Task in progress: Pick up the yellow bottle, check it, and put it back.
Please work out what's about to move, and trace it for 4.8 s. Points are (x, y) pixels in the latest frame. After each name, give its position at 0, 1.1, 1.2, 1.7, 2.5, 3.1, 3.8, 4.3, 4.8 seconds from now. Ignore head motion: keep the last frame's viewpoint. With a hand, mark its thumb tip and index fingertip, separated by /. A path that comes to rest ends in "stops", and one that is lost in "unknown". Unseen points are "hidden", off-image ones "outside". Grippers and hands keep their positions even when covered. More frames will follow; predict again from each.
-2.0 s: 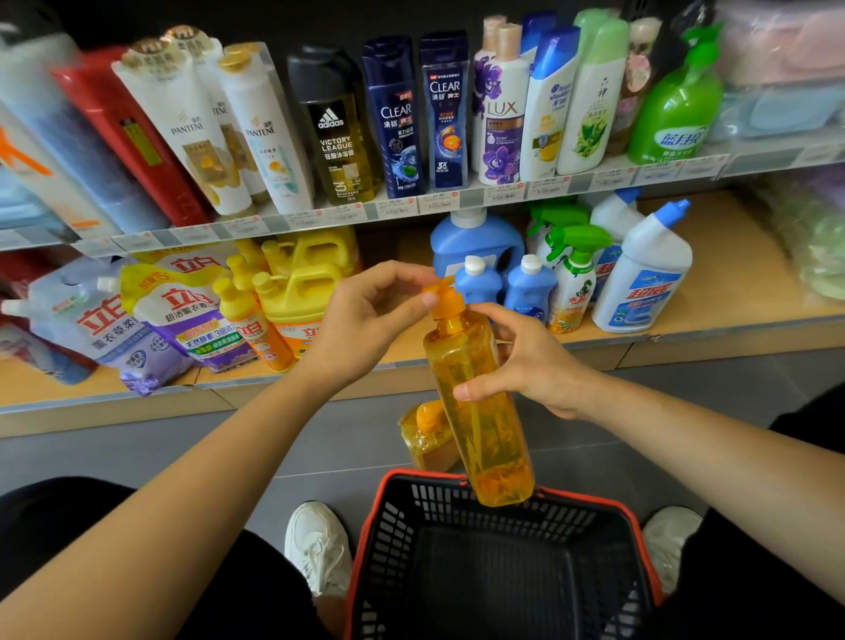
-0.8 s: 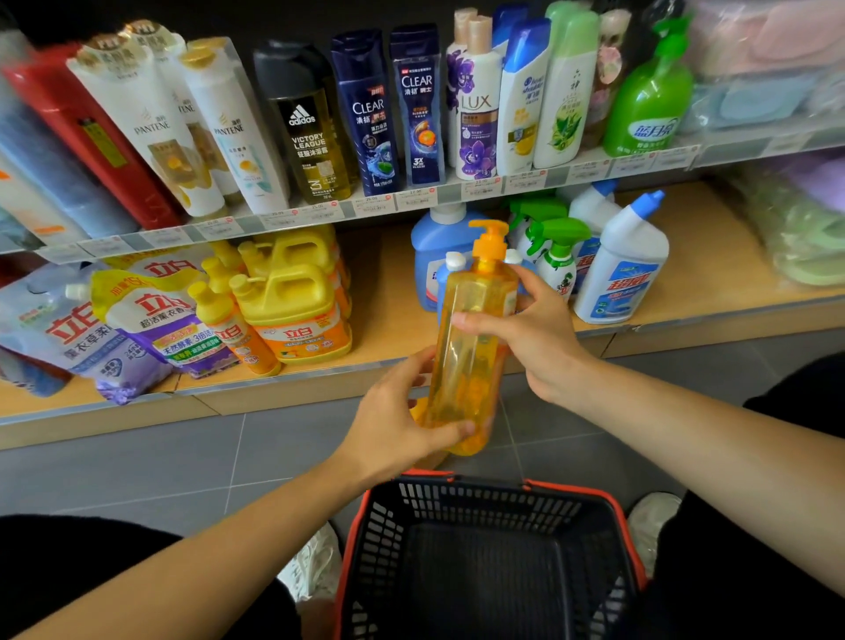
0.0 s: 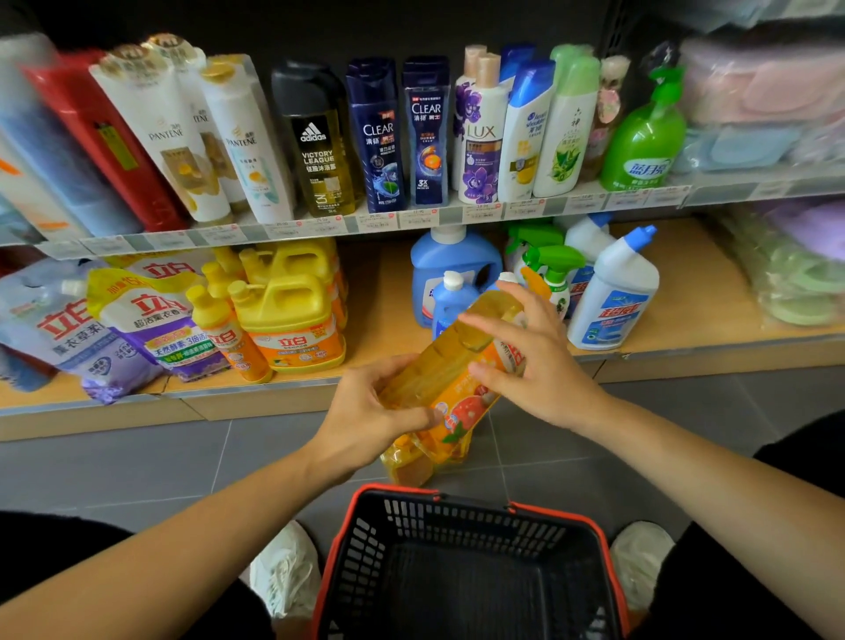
yellow dish soap bottle with orange pump: (452, 376) (480, 411) (478, 407) (465, 382) (462, 367) (467, 340) (487, 304) (491, 307) (477, 290)
left hand: (441, 417)/(437, 363) (441, 386)/(450, 361) (434, 380)/(445, 353) (427, 362)/(424, 352) (400, 338)/(415, 330) (428, 378)/(421, 349) (408, 345)/(406, 334) (425, 369)/(428, 388) (392, 326)/(386, 308)
right hand: (468, 364)/(459, 317) (491, 424)/(473, 366) (488, 417)/(473, 365) (466, 397)/(467, 344) (471, 374)/(470, 330) (484, 324)/(477, 317) (506, 296)/(506, 286) (515, 292)/(514, 296) (512, 287)/(487, 310)

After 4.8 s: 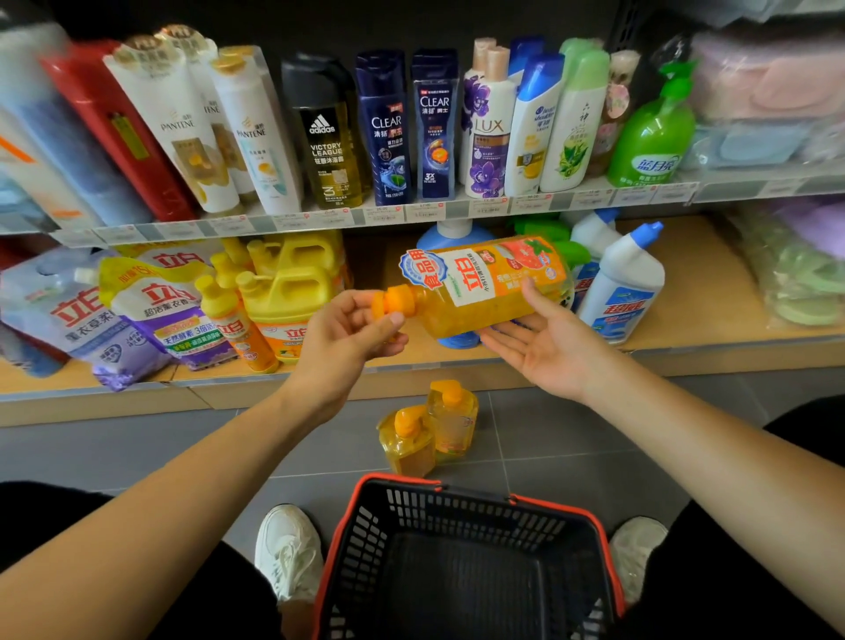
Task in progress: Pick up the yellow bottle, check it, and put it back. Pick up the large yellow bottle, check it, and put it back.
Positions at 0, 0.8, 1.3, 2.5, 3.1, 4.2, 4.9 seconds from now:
yellow dish soap bottle with orange pump: (482, 284) (328, 388) (345, 350) (375, 245) stops
yellow dish soap bottle with orange pump: (452, 418) (441, 417) (446, 412) (500, 348) (497, 357) (401, 323) (385, 302)
yellow dish soap bottle with orange pump: (408, 442) (408, 442) (408, 442) (408, 442) (405, 429) (338, 399) (316, 361)
left hand: (398, 318)/(392, 301) (338, 339)/(333, 321) (349, 322)/(338, 293) (421, 373)/(422, 353) (405, 412)/(416, 394) (337, 383)/(324, 361) (318, 329)/(302, 310)
right hand: (517, 281)/(492, 304) (447, 412)/(441, 383) (450, 406)/(442, 386) (495, 336)/(497, 321) (489, 338)/(486, 317) (401, 293)/(398, 273) (378, 274)/(377, 255)

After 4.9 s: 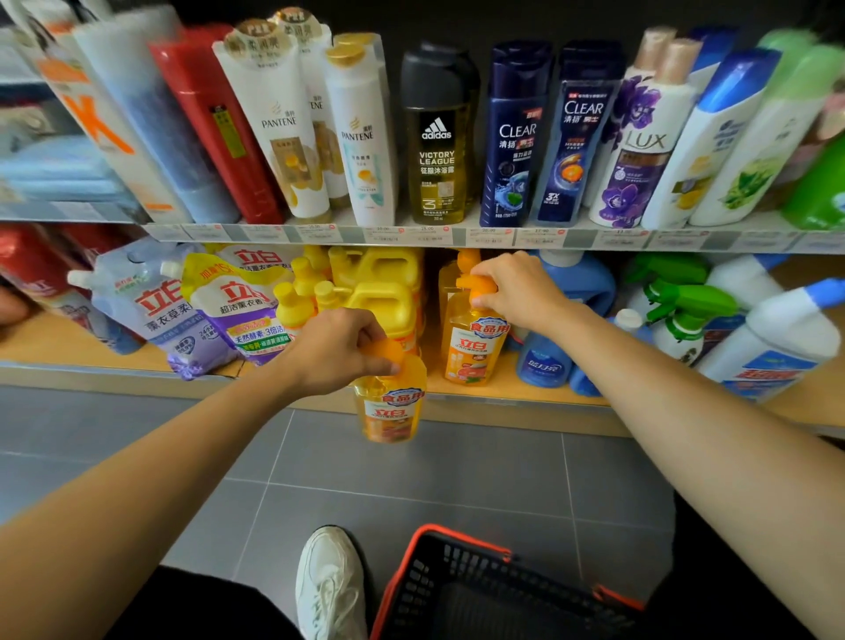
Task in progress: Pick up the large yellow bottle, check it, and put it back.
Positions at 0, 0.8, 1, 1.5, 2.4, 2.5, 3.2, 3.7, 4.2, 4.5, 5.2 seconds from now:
yellow dish soap bottle with orange pump: (474, 335) (470, 287) stops
yellow dish soap bottle with orange pump: (391, 395) (446, 375) (463, 371) (469, 340) (514, 325) stops
large yellow detergent jug with orange label: (376, 310) (376, 310) (376, 310) (376, 310) (431, 397) (459, 422) (602, 477) (601, 467) (636, 482) (642, 506) (634, 486)
left hand: (400, 362)/(383, 336) (454, 336)/(443, 312) (433, 327)/(433, 296) (374, 323)/(372, 278) (438, 354)/(438, 345) (465, 369)/(464, 361) (518, 411)/(532, 370) (583, 377)/(593, 348) (582, 441)/(583, 428) (586, 446)/(575, 443) (563, 450)/(578, 400)
right hand: (468, 301)/(469, 278) (431, 390)/(454, 320) (450, 380)/(474, 325) (462, 347)/(484, 305) (493, 387)/(496, 327) (495, 396)/(489, 344) (635, 401)/(637, 400) (619, 413)/(622, 383) (600, 453)/(622, 423) (598, 470)/(627, 441) (614, 435)/(628, 407)

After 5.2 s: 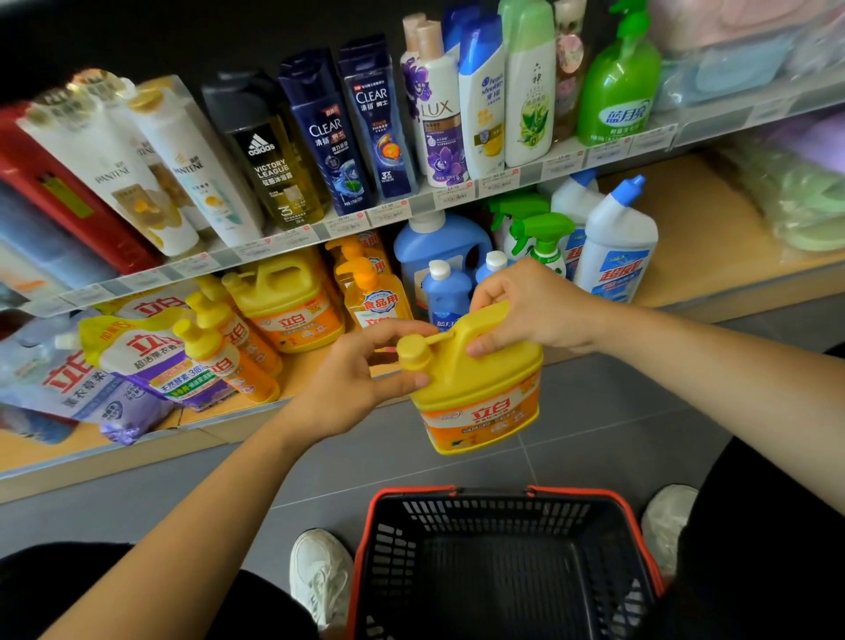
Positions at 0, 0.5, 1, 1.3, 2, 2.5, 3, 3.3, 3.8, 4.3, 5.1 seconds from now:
large yellow detergent jug with orange label: (475, 383) (461, 395) (456, 376) (451, 374) (442, 270) (405, 304) (431, 343) (438, 347) (446, 350) (437, 330) (443, 322)
left hand: (427, 377)/(433, 334) (418, 360)/(431, 321) (419, 327)/(410, 300) (403, 328)/(414, 303) (403, 328)/(398, 301) (387, 309)/(334, 268) (437, 356)/(404, 287) (438, 370)/(416, 279) (438, 358)/(433, 317) (395, 314)/(382, 316) (356, 320)/(376, 293)
right hand: (461, 351)/(469, 326) (470, 340)/(468, 319) (447, 336)/(460, 316) (456, 322)/(462, 302) (515, 202)/(510, 198) (491, 263)/(502, 224) (459, 375)/(437, 298) (463, 382)/(437, 305) (462, 385)/(439, 314) (458, 356)/(447, 278) (461, 345)/(453, 277)

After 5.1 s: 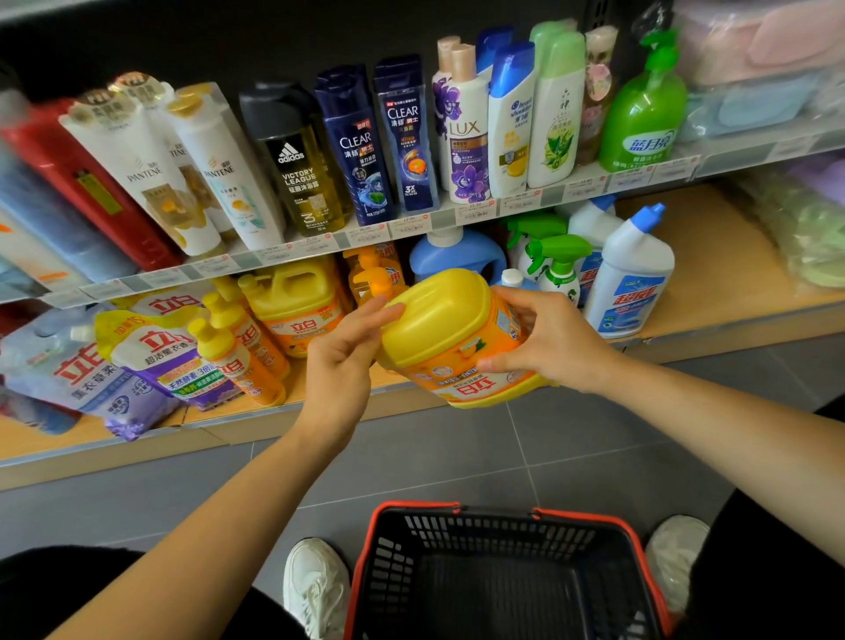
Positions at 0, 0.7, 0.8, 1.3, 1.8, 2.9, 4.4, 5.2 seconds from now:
large yellow detergent jug with orange label: (459, 338) (460, 322) (458, 321) (434, 344) (376, 380) (352, 445) (353, 455) (353, 455)
large yellow detergent jug with orange label: (297, 306) (297, 306) (297, 306) (297, 306) (297, 306) (297, 306) (309, 335) (348, 385)
left hand: (374, 330)/(395, 305) (399, 358)/(393, 346) (412, 375)/(404, 372) (402, 386)/(408, 412) (318, 397)/(319, 419) (346, 422)/(346, 408) (316, 333)/(300, 320) (335, 337)/(337, 317)
right hand: (478, 362)/(472, 293) (488, 317)/(484, 288) (487, 311)/(483, 286) (452, 319)/(448, 314) (411, 387)/(409, 388) (404, 352)/(385, 304) (397, 333)/(395, 301) (354, 407)/(346, 321)

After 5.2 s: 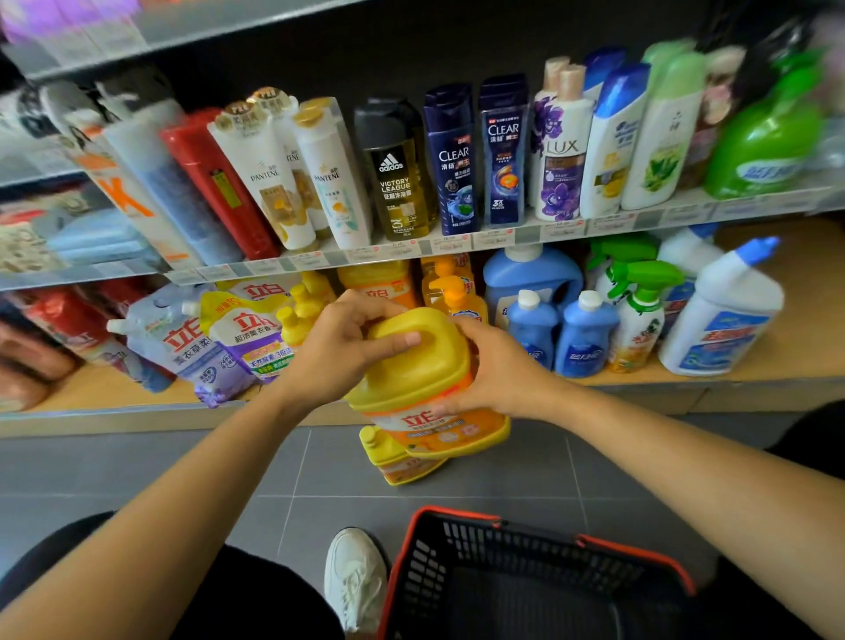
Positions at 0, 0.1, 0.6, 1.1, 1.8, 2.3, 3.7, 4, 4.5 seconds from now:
large yellow detergent jug with orange label: (425, 385) (443, 394) (490, 401) (470, 395) (539, 434) (551, 461) (524, 418) (532, 434) (519, 415)
left hand: (419, 338)/(422, 320) (422, 343)/(428, 323) (423, 312)/(445, 331) (451, 340)/(468, 336) (500, 404)/(501, 389) (506, 422)/(509, 422) (483, 380)/(491, 353) (483, 402)/(510, 387) (480, 373)/(465, 344)
right hand: (425, 407)/(425, 324) (446, 410)/(441, 330) (523, 398)/(501, 341) (507, 375)/(509, 344) (505, 417)/(559, 394) (511, 443)/(557, 420) (521, 375)/(539, 374) (531, 390)/(532, 381) (507, 383)/(525, 379)

